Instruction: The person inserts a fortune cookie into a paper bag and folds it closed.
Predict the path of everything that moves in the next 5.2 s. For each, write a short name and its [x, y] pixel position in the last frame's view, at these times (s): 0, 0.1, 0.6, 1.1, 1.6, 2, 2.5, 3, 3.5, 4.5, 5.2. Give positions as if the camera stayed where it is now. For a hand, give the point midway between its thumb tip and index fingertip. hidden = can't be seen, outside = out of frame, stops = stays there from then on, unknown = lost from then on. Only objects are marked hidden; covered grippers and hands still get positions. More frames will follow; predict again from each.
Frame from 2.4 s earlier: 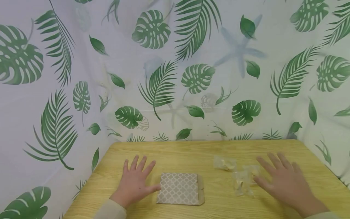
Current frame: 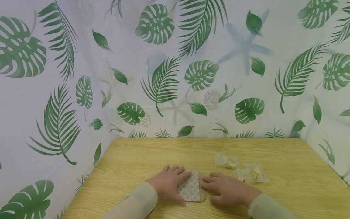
left hand: [194, 181] [194, 181] [192, 178] stops
right hand: [206, 184] [206, 185] [207, 185] [207, 186] [207, 186] [206, 178] [201, 177] [200, 179] [201, 178] [200, 176] [204, 176]

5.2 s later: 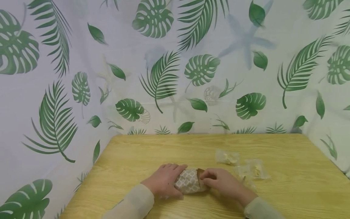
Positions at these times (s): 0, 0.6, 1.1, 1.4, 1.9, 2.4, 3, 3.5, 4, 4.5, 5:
wrapped fortune cookie: [244, 178] [244, 178] [244, 178] [244, 178] [242, 178] [234, 182] [232, 183] [232, 183] [229, 184] [230, 187] [222, 179]
right hand: [204, 173] [218, 167] [237, 164] [246, 162] [244, 166] [239, 174] [240, 178] [239, 178] [235, 176] [237, 182] [231, 177]

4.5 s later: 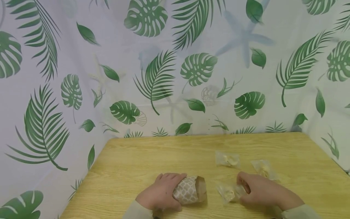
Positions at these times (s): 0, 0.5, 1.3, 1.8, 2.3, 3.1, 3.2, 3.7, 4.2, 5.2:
wrapped fortune cookie: [230, 193] [222, 185] [206, 187] [205, 186] [205, 189] [203, 189] stops
right hand: [237, 185] [231, 180] [213, 181] [209, 179] [216, 175] [210, 176] [211, 175] [215, 172] [225, 166] [253, 153]

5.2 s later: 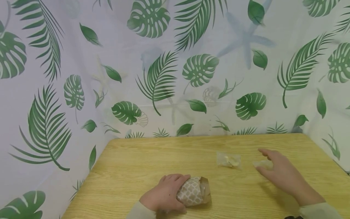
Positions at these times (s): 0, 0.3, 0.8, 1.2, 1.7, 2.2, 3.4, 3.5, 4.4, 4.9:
wrapped fortune cookie: [264, 167] [264, 167] [264, 167] [265, 168] [265, 166] [263, 166] [228, 183] [226, 185] [215, 189] [206, 187]
right hand: [255, 154] [260, 154] [264, 158] [263, 161] [268, 162] [266, 161] [232, 175] [230, 176] [220, 179] [210, 179]

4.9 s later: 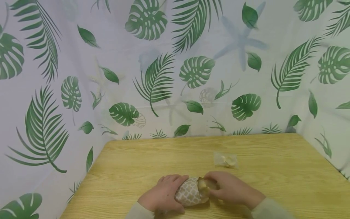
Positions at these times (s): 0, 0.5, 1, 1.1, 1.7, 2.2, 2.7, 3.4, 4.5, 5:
wrapped fortune cookie: [203, 186] [204, 185] [204, 187] [203, 187] [205, 186] [205, 187] [204, 189] [202, 193] [202, 192] [201, 190]
right hand: [208, 179] [209, 177] [208, 180] [207, 181] [215, 178] [214, 180] [212, 183] [209, 186] [209, 185] [218, 175]

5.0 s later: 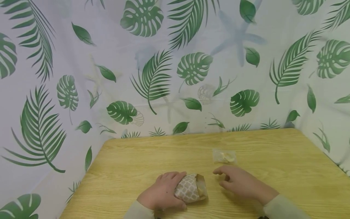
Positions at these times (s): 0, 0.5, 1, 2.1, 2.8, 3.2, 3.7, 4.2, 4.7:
wrapped fortune cookie: [224, 156] [224, 156] [223, 156] [226, 172] [217, 175] [211, 180] [208, 187] [205, 187] [200, 189]
right hand: [217, 172] [228, 158] [227, 153] [229, 166] [220, 168] [216, 170] [214, 176] [213, 177] [206, 181]

